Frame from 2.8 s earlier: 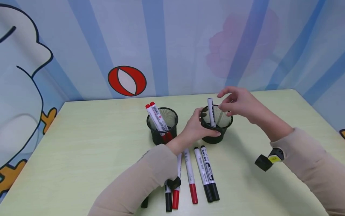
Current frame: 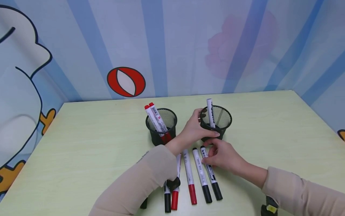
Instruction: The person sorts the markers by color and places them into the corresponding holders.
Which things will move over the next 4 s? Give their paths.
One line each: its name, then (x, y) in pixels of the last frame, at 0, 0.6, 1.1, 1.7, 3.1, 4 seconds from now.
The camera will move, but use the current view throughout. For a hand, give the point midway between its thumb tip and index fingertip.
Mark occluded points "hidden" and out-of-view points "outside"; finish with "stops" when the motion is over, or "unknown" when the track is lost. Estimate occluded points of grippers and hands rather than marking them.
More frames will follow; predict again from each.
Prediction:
black-capped marker with bold black label: (211, 173) (218, 173) (221, 174) (222, 175) (228, 116) (227, 100)
right hand: (200, 150) (203, 151) (204, 151) (205, 149) (219, 95) (225, 84)

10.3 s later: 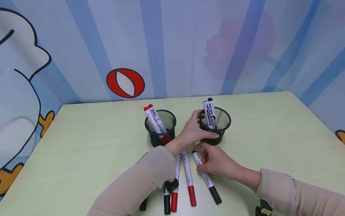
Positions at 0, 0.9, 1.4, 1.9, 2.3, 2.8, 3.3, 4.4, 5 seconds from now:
black-capped white marker: (206, 176) (214, 183) (216, 165) (226, 107) (229, 103) (221, 110) (216, 114) (213, 116) (213, 116)
right hand: (195, 156) (197, 163) (203, 142) (223, 90) (226, 87) (219, 97) (213, 104) (210, 106) (215, 103)

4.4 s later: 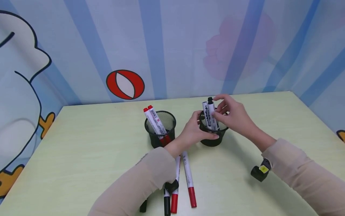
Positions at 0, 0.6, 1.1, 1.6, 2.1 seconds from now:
left hand: (209, 122) (208, 122) (204, 120) (200, 118) (190, 108)
right hand: (210, 107) (215, 104) (215, 106) (215, 110) (209, 120)

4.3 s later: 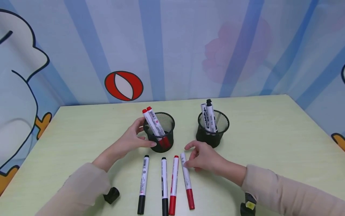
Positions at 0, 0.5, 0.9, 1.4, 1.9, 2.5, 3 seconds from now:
red-capped marker with white end: (187, 181) (186, 180) (188, 178) (191, 177) (190, 175) (189, 157) (187, 125)
right hand: (183, 153) (181, 154) (181, 154) (182, 152) (182, 150) (181, 133) (183, 104)

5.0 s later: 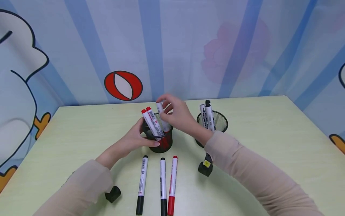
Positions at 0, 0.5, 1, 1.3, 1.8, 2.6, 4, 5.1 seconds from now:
red-capped marker with red end and red label: (173, 185) (173, 185) (173, 185) (173, 185) (173, 185) (173, 186) (188, 160) (181, 124)
right hand: (160, 108) (156, 112) (161, 112) (169, 119) (174, 149) (170, 159) (178, 137) (176, 104)

